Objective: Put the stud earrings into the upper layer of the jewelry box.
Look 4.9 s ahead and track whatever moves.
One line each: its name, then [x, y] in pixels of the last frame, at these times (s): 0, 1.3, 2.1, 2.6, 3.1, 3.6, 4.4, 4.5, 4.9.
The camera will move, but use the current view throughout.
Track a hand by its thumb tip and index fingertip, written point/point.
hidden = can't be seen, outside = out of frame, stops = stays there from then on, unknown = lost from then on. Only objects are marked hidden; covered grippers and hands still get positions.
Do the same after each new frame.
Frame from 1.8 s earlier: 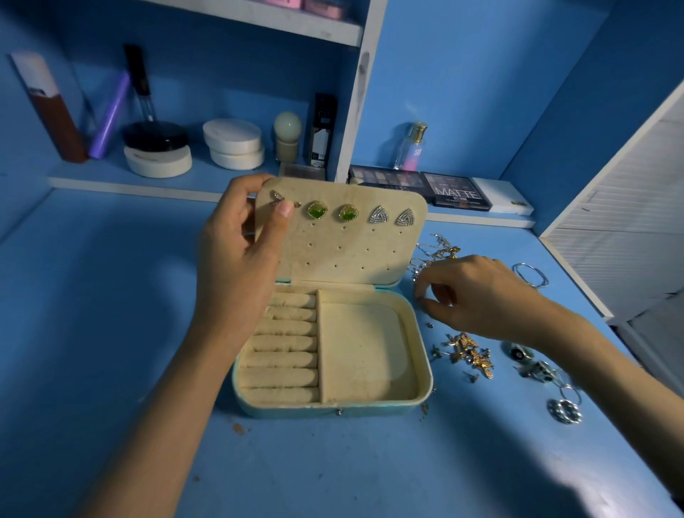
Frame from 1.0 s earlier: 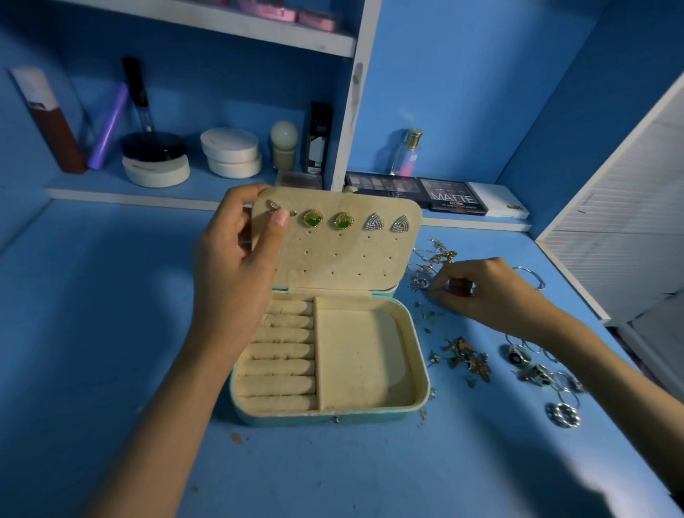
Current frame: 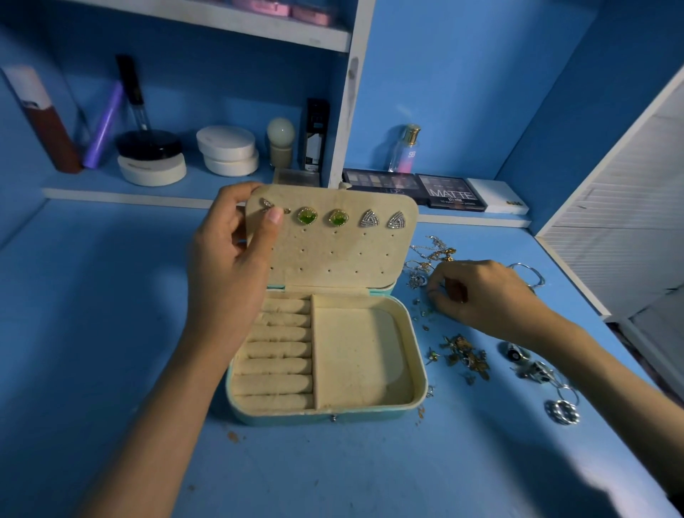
cream perforated earring panel of the jewelry box: [330, 238] [338, 284] [337, 292] [334, 293] [335, 296] [334, 297] [320, 289] [325, 278] [332, 244]
tiny clear earring back: [430, 293] [330, 240] [264, 277] [267, 277] hidden hidden hidden hidden hidden
left hand: [280, 206]/[278, 192] [268, 282]/[255, 269] [262, 292]/[250, 283] [261, 293]/[249, 282] [262, 291]/[250, 282] [261, 293]/[247, 282] [273, 297]/[255, 277] [268, 289]/[258, 267] [268, 237]/[261, 214]
right hand: [432, 294]/[428, 293] [333, 241]/[329, 243] [267, 278]/[265, 285] [274, 277]/[269, 284] [271, 286]/[263, 289] [264, 291]/[263, 299] [298, 313]/[295, 286] [298, 299]/[299, 276] [337, 204]/[346, 180]

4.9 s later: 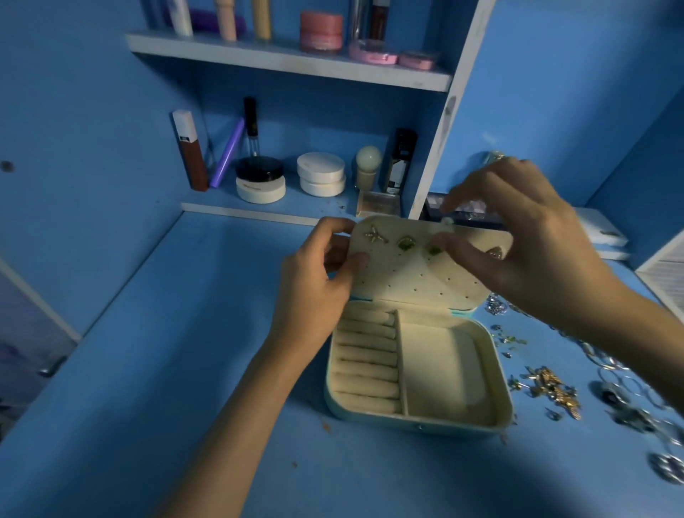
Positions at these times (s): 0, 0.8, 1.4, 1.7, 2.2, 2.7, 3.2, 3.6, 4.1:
silver flower stud earring: hidden hidden [533, 381] [531, 378] [519, 354] [383, 282] [368, 254] stops
left hand: [365, 254]/[365, 235] [370, 245]/[363, 234] [371, 246]/[362, 234] [371, 245]/[363, 234] [369, 245]/[362, 234] [363, 245]/[362, 234] [356, 245]/[368, 230] [352, 261]/[370, 233] [363, 257]/[370, 234]
right hand: [437, 231]/[445, 209] [538, 376]/[541, 374] [531, 373]/[520, 377] [531, 367]/[521, 371] [521, 345]/[523, 347] [389, 290]/[374, 274] [374, 257]/[366, 262] stops

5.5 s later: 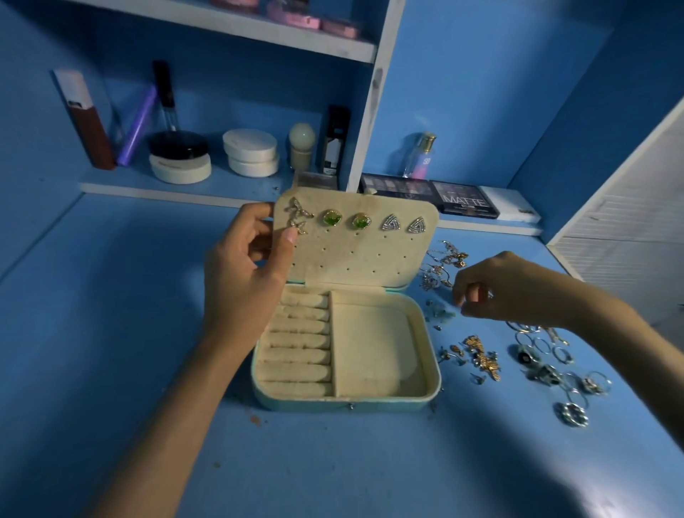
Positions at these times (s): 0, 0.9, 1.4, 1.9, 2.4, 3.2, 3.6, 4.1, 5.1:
cream perforated earring panel of the jewelry box: [354, 240] [353, 239] [353, 240] [352, 240] [353, 239] [350, 240] [350, 239] [355, 246] [363, 291]
tiny clear earring back: hidden hidden hidden hidden hidden hidden [455, 312] [443, 250] [294, 269]
left hand: [294, 227]/[293, 218] [292, 226]/[292, 217] [292, 228]/[290, 218] [293, 227]/[291, 219] [292, 227]/[290, 216] [293, 227]/[294, 218] [291, 227]/[287, 215] [291, 234]/[284, 229] [275, 286]/[275, 274]
right hand: [459, 309]/[450, 310] [451, 312]/[437, 307] [448, 297]/[445, 297] [454, 320]/[453, 319] [460, 325]/[454, 322] [455, 320]/[452, 320] [453, 316]/[449, 314] [445, 247]/[444, 250] [299, 271]/[293, 277]

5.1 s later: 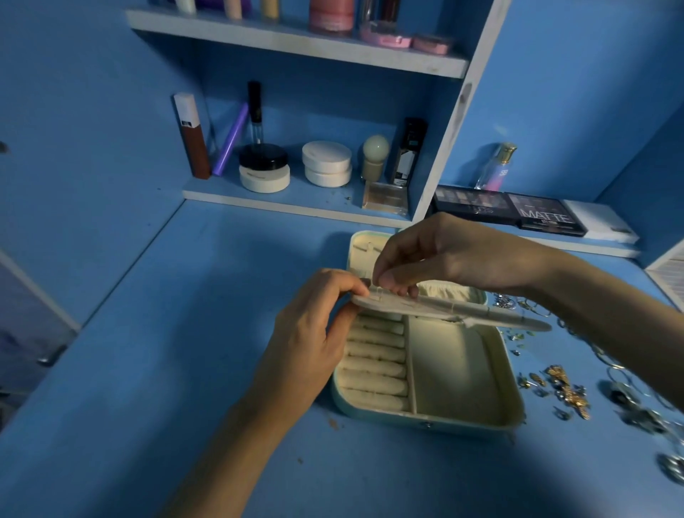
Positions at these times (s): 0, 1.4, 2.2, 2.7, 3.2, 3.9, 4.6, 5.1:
cream perforated earring panel of the jewelry box: [447, 311] [450, 301] [434, 255] [428, 249] stops
small gold leaf-shaped stud earring: hidden hidden hidden hidden hidden hidden [553, 377] [505, 317]
left hand: [357, 297]/[359, 286] [366, 287]/[360, 280] [370, 240]/[368, 224] [371, 252]/[366, 219] stops
right hand: [381, 285]/[375, 290] [387, 279]/[369, 269] [519, 283]/[503, 285] [540, 377]/[524, 370] [551, 380]/[541, 367] [543, 383]/[540, 375] [544, 373]/[538, 373] [511, 311]/[510, 308]

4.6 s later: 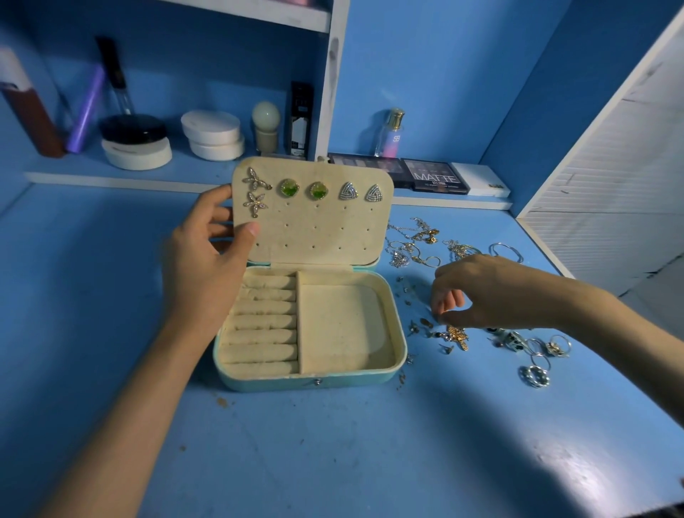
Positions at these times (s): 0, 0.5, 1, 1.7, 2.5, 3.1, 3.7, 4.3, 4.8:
small gold leaf-shaped stud earring: [438, 318] [383, 268] [281, 239] [282, 220] [292, 228] [298, 231] stops
left hand: [254, 222]/[243, 186] [251, 222]/[242, 189] [252, 216]/[247, 189] [254, 219]/[248, 188] [291, 215]/[251, 204] [292, 222]/[255, 208] [294, 223]/[255, 203] stops
right hand: [431, 316]/[427, 318] [388, 261]/[386, 259] [289, 227]/[292, 228] [287, 202]/[298, 208] [309, 226]/[294, 218] [420, 239]/[406, 241] [410, 305]/[405, 302] [403, 296]/[397, 291] [401, 294]/[397, 291]

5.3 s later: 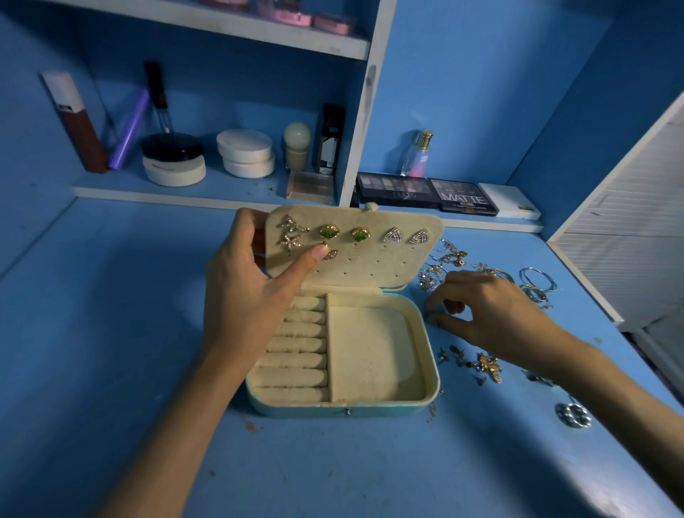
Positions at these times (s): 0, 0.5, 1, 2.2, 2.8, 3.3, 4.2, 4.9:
cream perforated earring panel of the jewelry box: [353, 248] [352, 248] [352, 250] [350, 248] [351, 248] [351, 249] [353, 249] [359, 293]
tiny clear earring back: hidden hidden hidden hidden hidden hidden [446, 315] [347, 239]
left hand: [327, 247]/[290, 226] [328, 244]/[290, 225] [327, 248]/[290, 227] [326, 246]/[287, 224] [326, 246]/[288, 225] [327, 246]/[289, 225] [327, 248]/[289, 226] [310, 299]/[275, 283]
right hand: [429, 320]/[426, 316] [435, 311]/[435, 309] [446, 310]/[427, 292] [459, 316]/[449, 310] [455, 320]/[452, 316] [449, 321]/[447, 313] [451, 323]/[446, 316] [351, 242]/[345, 243]

